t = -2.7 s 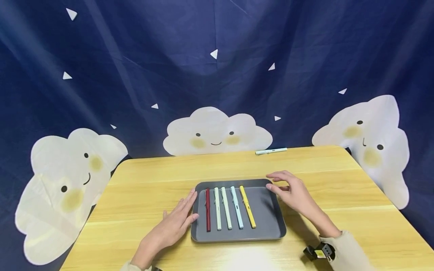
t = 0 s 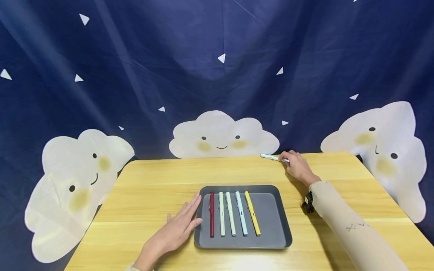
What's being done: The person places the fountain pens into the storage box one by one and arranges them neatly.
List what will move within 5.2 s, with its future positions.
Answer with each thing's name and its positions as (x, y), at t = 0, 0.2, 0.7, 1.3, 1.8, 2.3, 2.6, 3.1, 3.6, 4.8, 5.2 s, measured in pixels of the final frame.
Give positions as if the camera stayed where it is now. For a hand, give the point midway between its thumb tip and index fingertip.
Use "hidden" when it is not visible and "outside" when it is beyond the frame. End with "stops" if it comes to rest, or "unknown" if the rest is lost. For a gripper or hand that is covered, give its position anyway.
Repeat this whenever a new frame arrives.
pale blue fountain pen: (275, 158) (276, 159) (278, 159) (282, 159) (283, 155) (284, 163) (284, 171) (282, 180) (277, 185) (265, 205) (262, 210)
right hand: (283, 162) (283, 164) (287, 165) (288, 167) (284, 167) (282, 173) (281, 179) (278, 188) (273, 194) (262, 216) (260, 219)

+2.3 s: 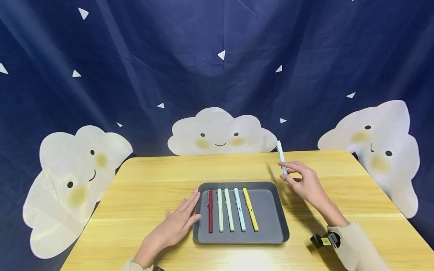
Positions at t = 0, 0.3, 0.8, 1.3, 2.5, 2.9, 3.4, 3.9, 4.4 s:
pale blue fountain pen: (282, 160) (282, 168) (280, 177) (275, 181) (263, 201) (261, 206) stops
right hand: (280, 170) (279, 176) (276, 185) (271, 191) (260, 212) (258, 215) stops

